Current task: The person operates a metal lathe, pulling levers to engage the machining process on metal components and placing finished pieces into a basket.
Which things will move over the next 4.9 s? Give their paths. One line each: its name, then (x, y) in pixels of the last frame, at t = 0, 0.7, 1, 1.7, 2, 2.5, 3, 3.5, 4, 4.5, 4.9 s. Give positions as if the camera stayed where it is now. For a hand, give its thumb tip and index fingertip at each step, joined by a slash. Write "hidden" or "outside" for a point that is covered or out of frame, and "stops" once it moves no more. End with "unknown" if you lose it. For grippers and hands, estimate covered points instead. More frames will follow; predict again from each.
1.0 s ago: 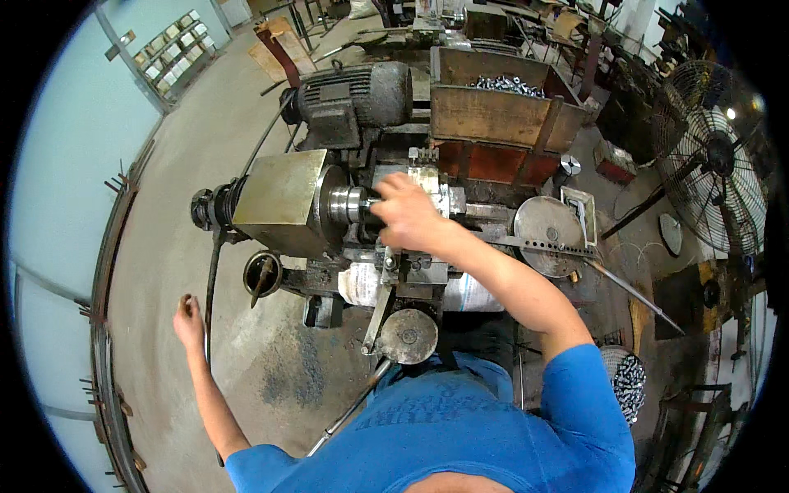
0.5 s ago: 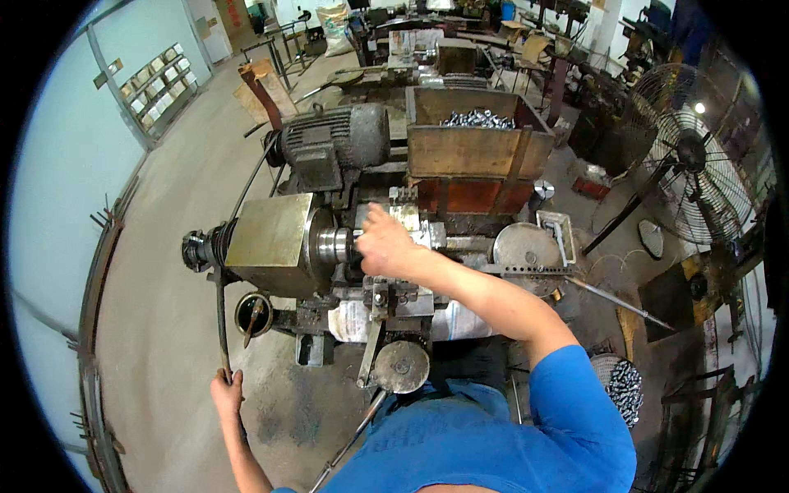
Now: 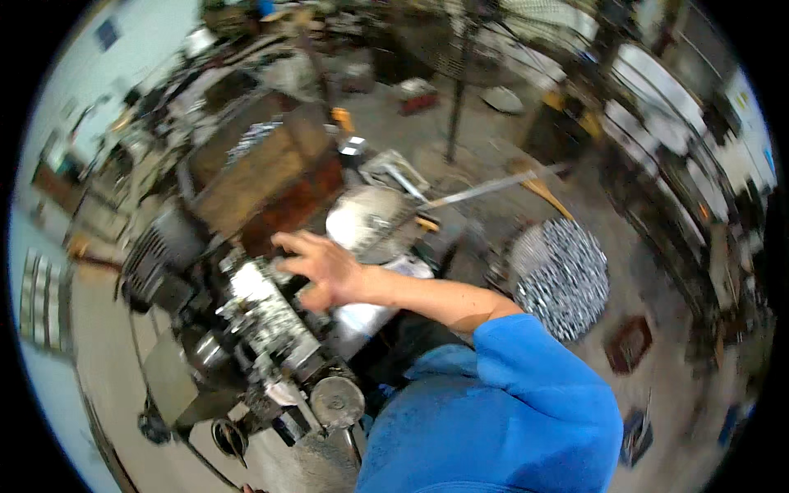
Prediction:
long dark clamping lever: (217, 472) hidden hidden hidden (230, 478) outside outside outside stops
steel feed lever: (491, 187) (491, 187) (491, 187) (491, 187) (491, 187) (491, 187) (491, 187) (491, 187) (498, 184) (510, 262) (506, 273)
small shiny metal part: hidden hidden hidden (523, 240) (394, 284) (235, 323) (228, 326) (235, 329) stops
left hand: (245, 484)/(248, 485) (243, 487)/(243, 488) (243, 487)/(243, 488) (243, 480)/(243, 482) (250, 483)/(253, 488) outside outside (270, 463)/(264, 464) (291, 442)/(283, 442) (320, 470)/(313, 464) (295, 452)/(285, 448)
right hand: (313, 291)/(288, 264) (536, 247)/(542, 245) (528, 245)/(536, 245) (524, 247)/(524, 244) (413, 293)/(392, 279) (253, 340)/(245, 330) (233, 345)/(233, 337) (262, 324)/(249, 313) (473, 195)/(464, 174) (504, 270)/(508, 257) (498, 278)/(505, 266)

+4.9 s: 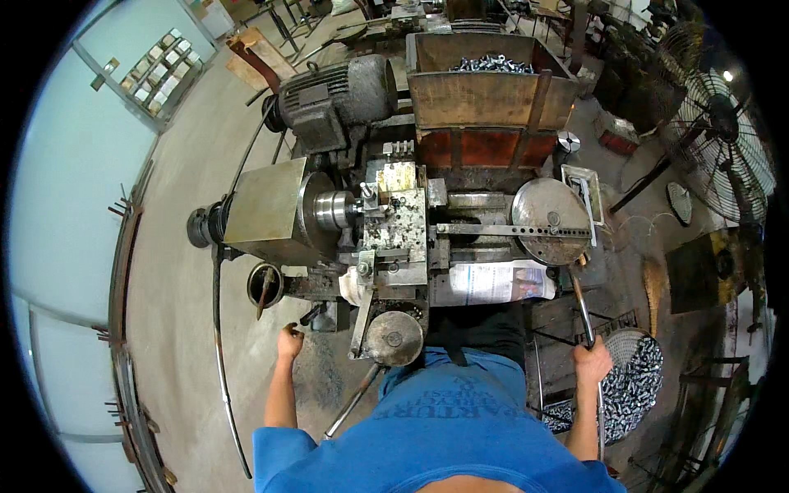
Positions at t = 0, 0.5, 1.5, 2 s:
long dark clamping lever: (219, 357) (219, 357) (229, 338) (235, 323)
steel feed lever: (593, 350) (648, 267) (647, 283) (647, 283)
small shiny metal part: (359, 208) (359, 208) (342, 207) (421, 79)
left hand: (303, 334)/(298, 324) (329, 319)/(324, 321) (239, 343)/(229, 351) (248, 333)/(247, 332)
right hand: (585, 348)/(597, 344) (637, 263)/(643, 254) (354, 231)/(354, 221) (420, 125)/(423, 101)

